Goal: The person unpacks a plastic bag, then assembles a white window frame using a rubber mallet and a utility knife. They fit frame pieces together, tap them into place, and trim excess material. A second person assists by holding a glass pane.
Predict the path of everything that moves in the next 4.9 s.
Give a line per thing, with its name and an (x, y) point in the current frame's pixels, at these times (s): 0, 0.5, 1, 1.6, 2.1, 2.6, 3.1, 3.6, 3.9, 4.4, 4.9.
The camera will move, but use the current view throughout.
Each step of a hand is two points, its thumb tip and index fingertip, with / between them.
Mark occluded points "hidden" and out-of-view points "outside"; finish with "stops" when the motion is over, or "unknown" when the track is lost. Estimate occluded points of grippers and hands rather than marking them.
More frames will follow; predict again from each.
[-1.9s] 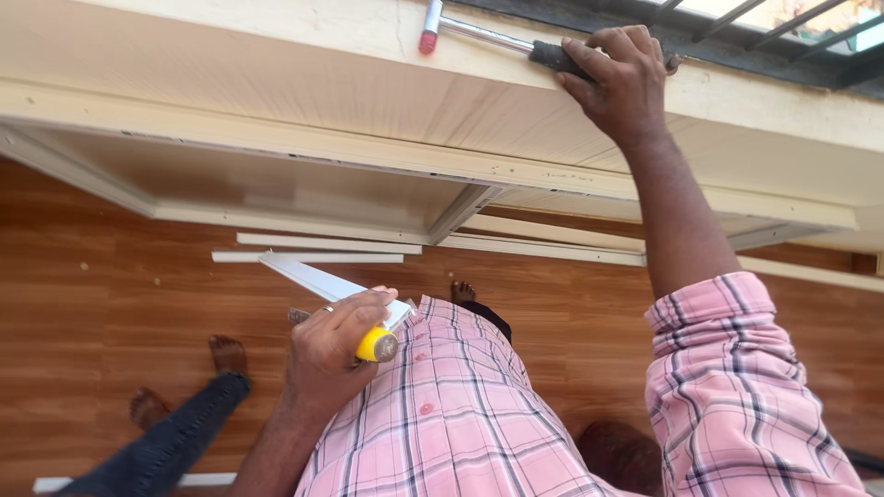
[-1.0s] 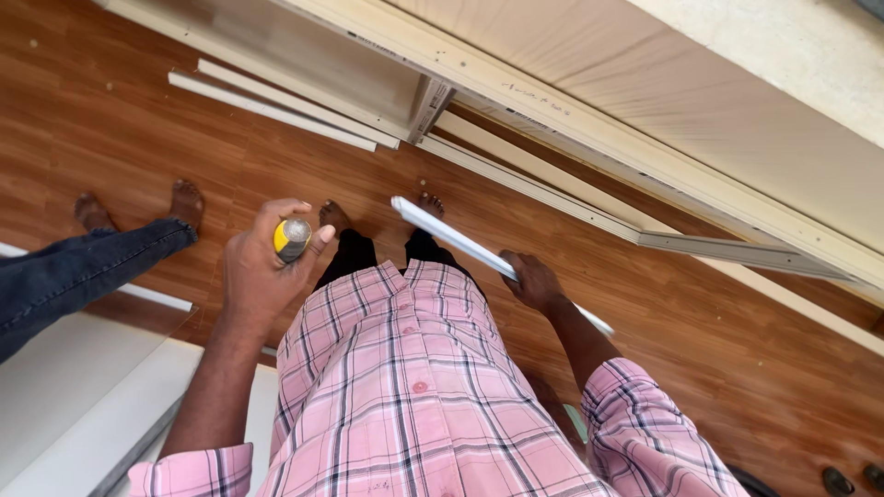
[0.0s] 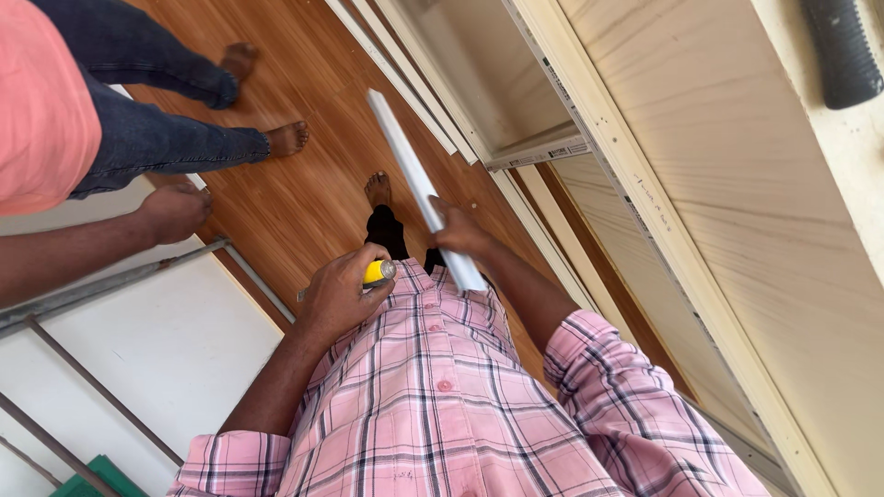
yellow-handled chisel: (370, 273) (371, 297) (388, 311) (617, 244) (864, 260) (869, 272) outside outside outside hidden hidden
white plastic glazing strip: (425, 196) (322, 173) (329, 94) (302, 90) (278, 86) (278, 86) (278, 86) hidden hidden hidden hidden
white window frame: (546, 145) (546, 145) (546, 145) (546, 145) (546, 145) (546, 145) (520, 161) (525, 177) (537, 182) (533, 190) (537, 206)
left hand: (396, 283)/(385, 262) (399, 308)/(387, 289) (421, 334)/(417, 304) (642, 216)/(635, 174) (864, 239)/outside (615, 202)/(621, 190) (540, 111)/(525, 127) (568, 121)/(541, 116) (566, 122)/(553, 115) (530, 118)/(496, 106) (490, 70)/(465, 82)
right hand: (430, 245)/(431, 197) (338, 249)/(322, 193) (349, 193)/(355, 143) (659, 316)/(678, 310) outside outside (602, 234)/(631, 214) (588, 205)/(635, 180) (588, 188)/(626, 178) (517, 93)/(526, 102) (490, 53)/(492, 70)

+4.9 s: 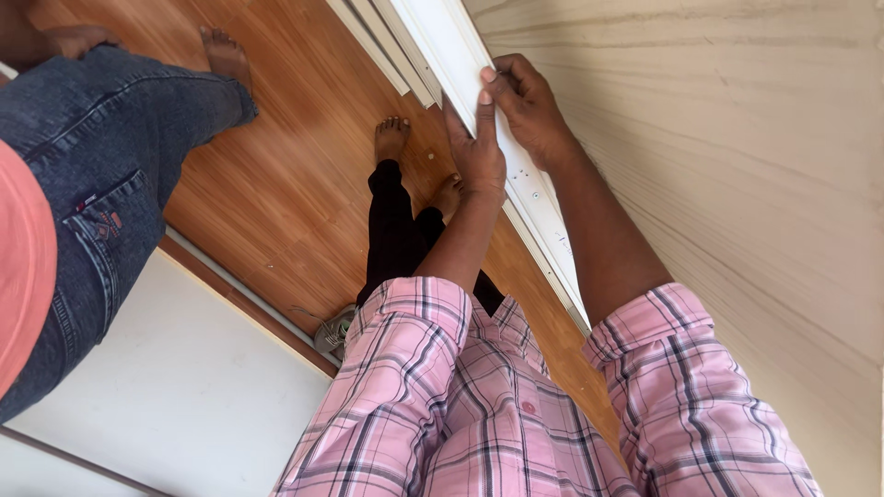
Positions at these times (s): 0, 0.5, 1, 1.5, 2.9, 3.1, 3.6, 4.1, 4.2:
white window frame: (514, 186) (521, 190) (507, 196) (516, 199) (519, 196) (521, 200) stops
frosted glass pane: hidden (407, 63) (353, 47) (358, 46) (358, 45) (366, 51) (366, 61) (354, 69) (357, 73)
left hand: (485, 91)/(451, 83) (487, 84)/(477, 80) (464, 73)/(453, 72) (469, 71)/(473, 76) (477, 72)/(482, 82) (477, 75)/(467, 79) (477, 79)/(444, 85) (472, 80)/(439, 67) (471, 81)/(439, 74)
right hand: (486, 71)/(484, 78) (498, 69)/(486, 85) (479, 63)/(476, 79) (487, 63)/(478, 77) (492, 56)/(497, 78) (493, 60)/(502, 75) (495, 62)/(506, 76) (486, 65)/(484, 76) (490, 61)/(486, 71)

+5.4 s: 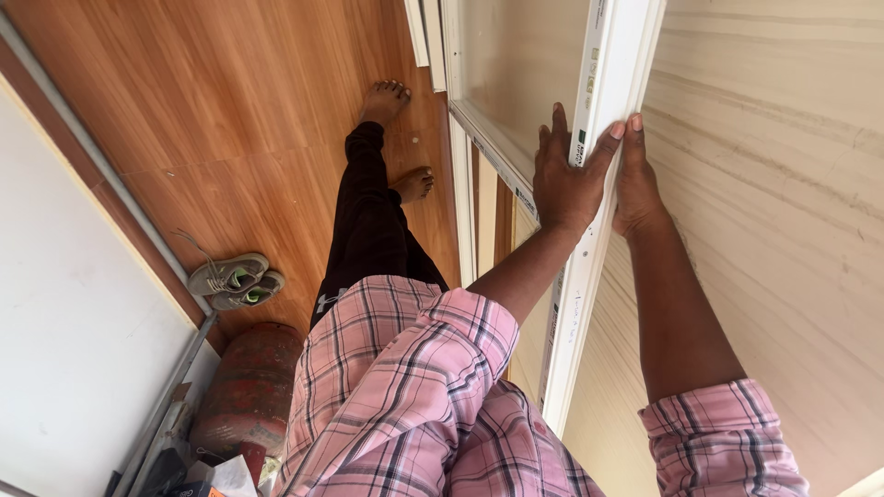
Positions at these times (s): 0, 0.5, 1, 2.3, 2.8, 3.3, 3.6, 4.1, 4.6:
white window frame: (546, 221) (544, 221) (542, 217) (528, 201) (549, 210) (544, 227) (538, 240) (538, 223) (531, 213)
frosted glass pane: (518, 69) (519, 68) (513, 64) (515, 87) (511, 88) (505, 85) (495, 50) outside outside
left hand: (624, 132)/(552, 107) (620, 132)/(546, 107) (618, 132)/(545, 105) (614, 171)/(543, 138) (561, 152)/(531, 124) (544, 158)/(515, 120) (538, 158)/(517, 117) (528, 159)/(508, 118) (496, 164)/(466, 124)
right hand: (643, 120)/(604, 127) (640, 120)/(599, 126) (641, 118)/(604, 122) (641, 134)/(582, 137) (637, 138)/(589, 133) (611, 139)/(576, 139) (601, 144)/(574, 137) (597, 143)/(573, 139) (526, 237)/(596, 193)

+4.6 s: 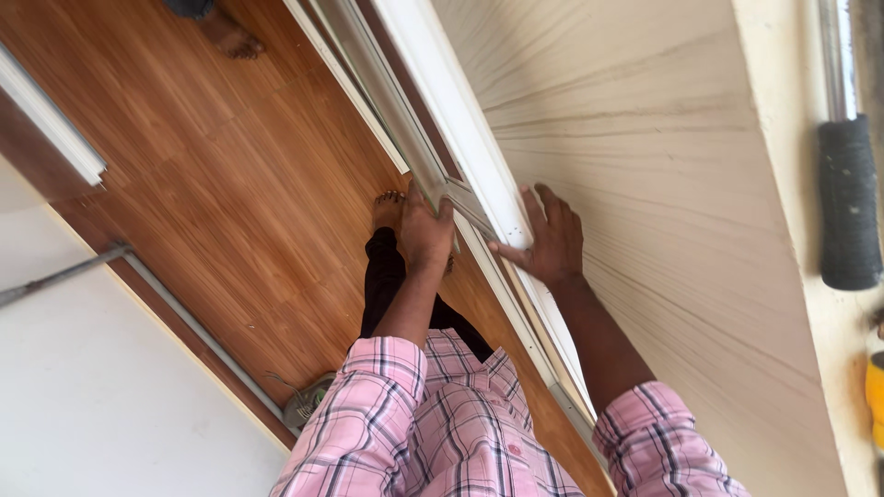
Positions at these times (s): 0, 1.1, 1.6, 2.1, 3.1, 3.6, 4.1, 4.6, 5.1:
white window frame: (483, 221) (511, 236) (505, 227) (492, 216) stops
frosted glass pane: (380, 90) (505, 211) (470, 265) (347, 294) outside stops
left hand: (447, 198)/(416, 181) (399, 218)/(385, 206) (380, 240)/(355, 221) (240, 346)/(232, 312) (312, 326)/(307, 332) (329, 366)/(326, 361) (311, 351)/(323, 344) (368, 319)/(352, 300) (382, 317)/(368, 285)
right hand: (493, 243)/(529, 185) (536, 293)/(552, 271) (547, 295)/(556, 264) (550, 288)/(564, 260) (542, 278)/(571, 250) (550, 282)/(582, 249) (537, 306)/(570, 270) (523, 310)/(565, 272) (523, 315)/(567, 275)

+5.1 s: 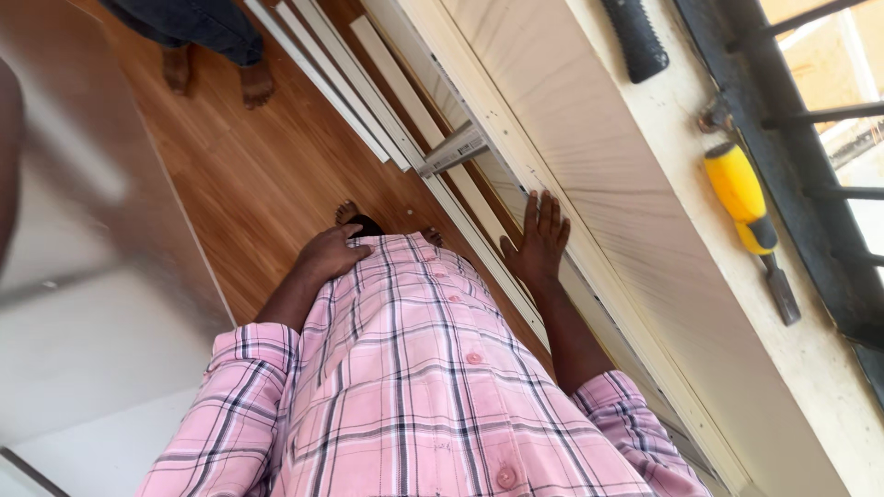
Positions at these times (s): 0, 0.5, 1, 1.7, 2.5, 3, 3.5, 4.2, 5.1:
small mallet with black grip and red tip: (633, 30) (633, 30) (633, 30) (633, 30) (633, 30) (633, 30) outside (247, 31) outside
yellow-handled chisel: (751, 225) (751, 225) (751, 225) (751, 225) (751, 225) (733, 238) (643, 218) outside outside
white window frame: (461, 146) (461, 146) (461, 146) (461, 146) (461, 146) (461, 146) (461, 146) (461, 146) (419, 113)
left hand: (371, 250)/(358, 228) (376, 248)/(380, 242) (330, 236)/(326, 228) (273, 132)/(263, 144) (539, 49)/(577, 28) (679, 221)/(733, 211) (510, 197)/(566, 175) (81, 61)/(56, 10) outside
right hand: (503, 240)/(537, 194) (499, 241)/(534, 196) (503, 241)/(529, 198) (422, 280)/(439, 267) (705, 252)/(722, 242) (389, 223)/(407, 196) (538, 41)/(593, 1) (254, 96)/(277, 103) outside

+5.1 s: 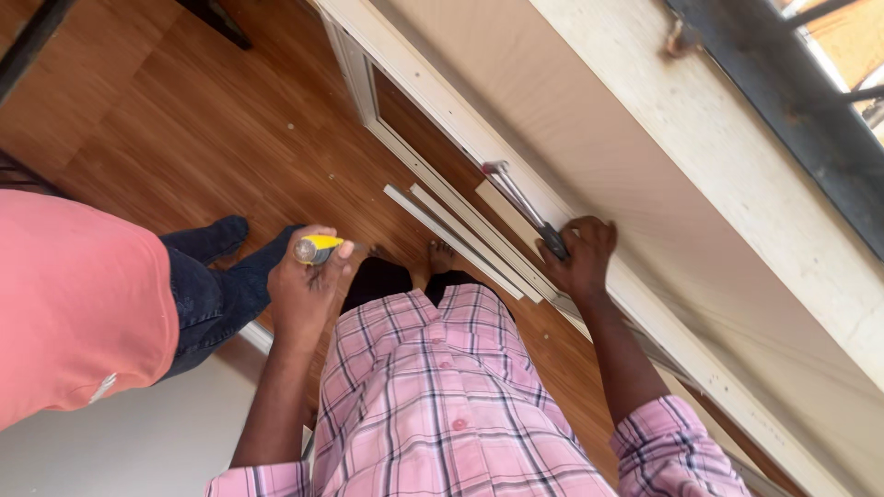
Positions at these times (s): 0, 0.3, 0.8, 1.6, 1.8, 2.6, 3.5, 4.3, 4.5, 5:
small mallet with black grip and red tip: (536, 224) (540, 221) (507, 264) (493, 268) (488, 274) (477, 258) (395, 286) (426, 211) (426, 211) (410, 239)
yellow-handled chisel: (323, 247) (250, 126) (206, 46) (248, 99) (281, 115) (293, 108) (284, 102) (278, 110) (281, 107) (283, 102)
white window frame: (587, 297) (576, 295) (534, 317) (524, 314) (524, 316) (524, 311) (497, 284) (494, 295) stops
left hand: (350, 248)/(331, 234) (279, 127)/(257, 114) (243, 56)/(210, 38) (270, 122)/(263, 101) (309, 146)/(301, 119) (312, 133)/(307, 101) (304, 137)/(297, 101) (308, 149)/(292, 112) (308, 147)/(293, 105) (307, 140)/(293, 98)
right hand: (539, 244)/(557, 242) (533, 249)/(551, 245) (501, 290)/(522, 295) (495, 302)/(511, 296) (491, 304)/(507, 296) (481, 292)/(498, 284) (394, 258)/(408, 235) (442, 248)/(457, 240) (441, 249)/(457, 240) (426, 265)/(437, 240)

